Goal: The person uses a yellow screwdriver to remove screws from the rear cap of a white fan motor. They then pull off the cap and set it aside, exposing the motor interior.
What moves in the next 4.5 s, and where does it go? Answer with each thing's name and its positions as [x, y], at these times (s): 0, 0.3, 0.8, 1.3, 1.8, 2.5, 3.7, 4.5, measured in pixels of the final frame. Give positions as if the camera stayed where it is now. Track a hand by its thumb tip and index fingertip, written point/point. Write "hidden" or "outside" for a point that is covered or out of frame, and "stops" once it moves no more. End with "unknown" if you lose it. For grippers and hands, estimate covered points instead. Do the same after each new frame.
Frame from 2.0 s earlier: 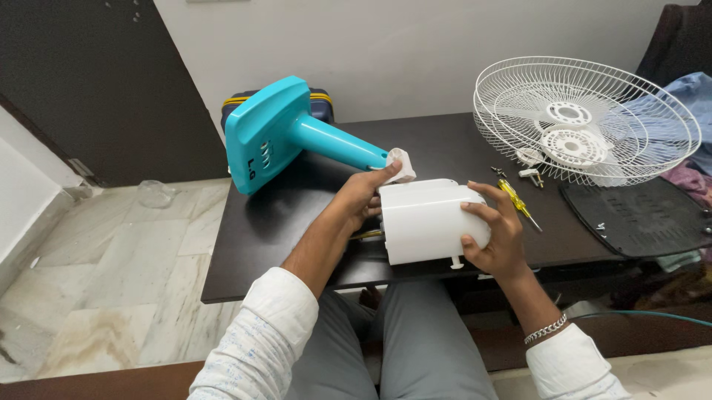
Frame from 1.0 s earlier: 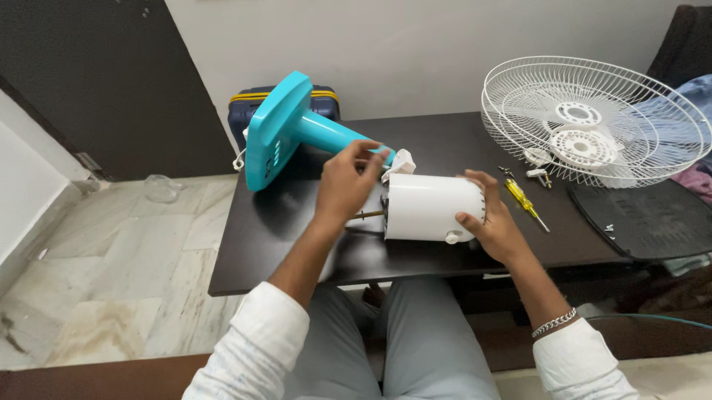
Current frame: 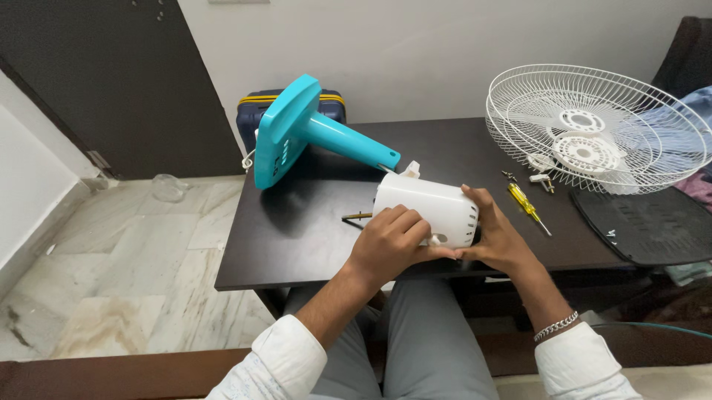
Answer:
left hand: [450, 254]/[425, 235] [435, 256]/[446, 241] [434, 252]/[444, 238] [433, 251]/[444, 243] [428, 249]/[443, 240] [441, 250]/[432, 238] [431, 248]/[434, 239] [433, 242]/[422, 238]
right hand: [451, 261]/[465, 184] [447, 259]/[463, 187] [445, 250]/[465, 184] [444, 241]/[465, 185] [443, 247]/[465, 189] stops

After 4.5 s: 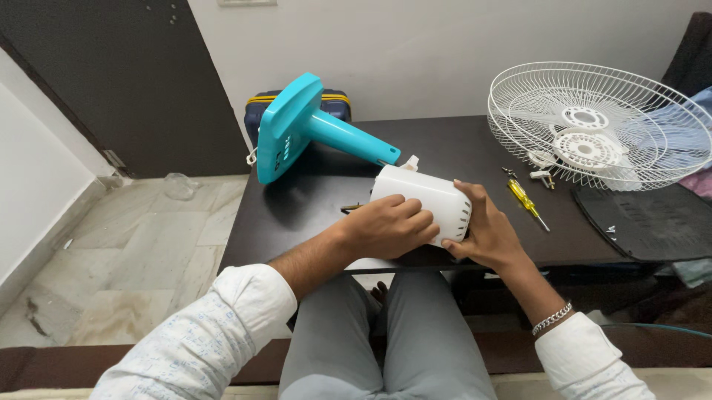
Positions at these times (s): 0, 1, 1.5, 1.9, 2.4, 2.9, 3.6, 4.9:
white fan motor housing: [421, 204] [416, 211] [414, 210] [417, 209] [419, 205] [411, 210] [410, 210] [427, 221]
left hand: [427, 233]/[415, 229] [424, 238]/[417, 262] [401, 237]/[420, 260] [436, 252]/[414, 251] [424, 236]/[407, 245] [396, 241]/[412, 260] [410, 241]/[417, 261] [381, 166]/[385, 176]
right hand: [437, 242]/[460, 182] [429, 255]/[456, 195] [425, 251]/[440, 199] [429, 247]/[448, 193] [427, 246]/[448, 185] [424, 257]/[429, 208] [423, 257]/[428, 204] [477, 227]/[448, 244]

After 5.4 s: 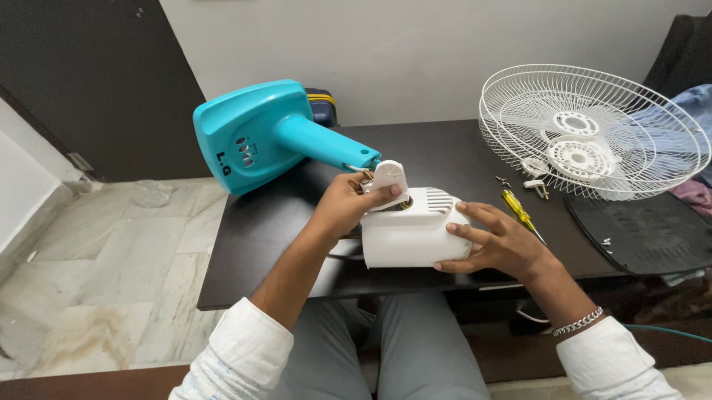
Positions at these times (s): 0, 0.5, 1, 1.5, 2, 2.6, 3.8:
white fan motor housing: [414, 230] [417, 231] [412, 230] [422, 224] [420, 216] [414, 214] [411, 214]
teal fan base with neck: [271, 136] [270, 136] [271, 137] [277, 129] [288, 135] stops
left hand: [398, 191]/[396, 189] [397, 192]/[392, 190] [409, 185]/[401, 185] [385, 142]/[393, 174] [398, 213]/[400, 190] [417, 263]/[425, 249] [426, 260]/[435, 251]
right hand: [452, 246]/[433, 264] [461, 235]/[441, 259] [457, 236]/[439, 251] [456, 270]/[451, 229] [448, 259]/[456, 190] [438, 261]/[446, 192] [436, 259]/[445, 190]

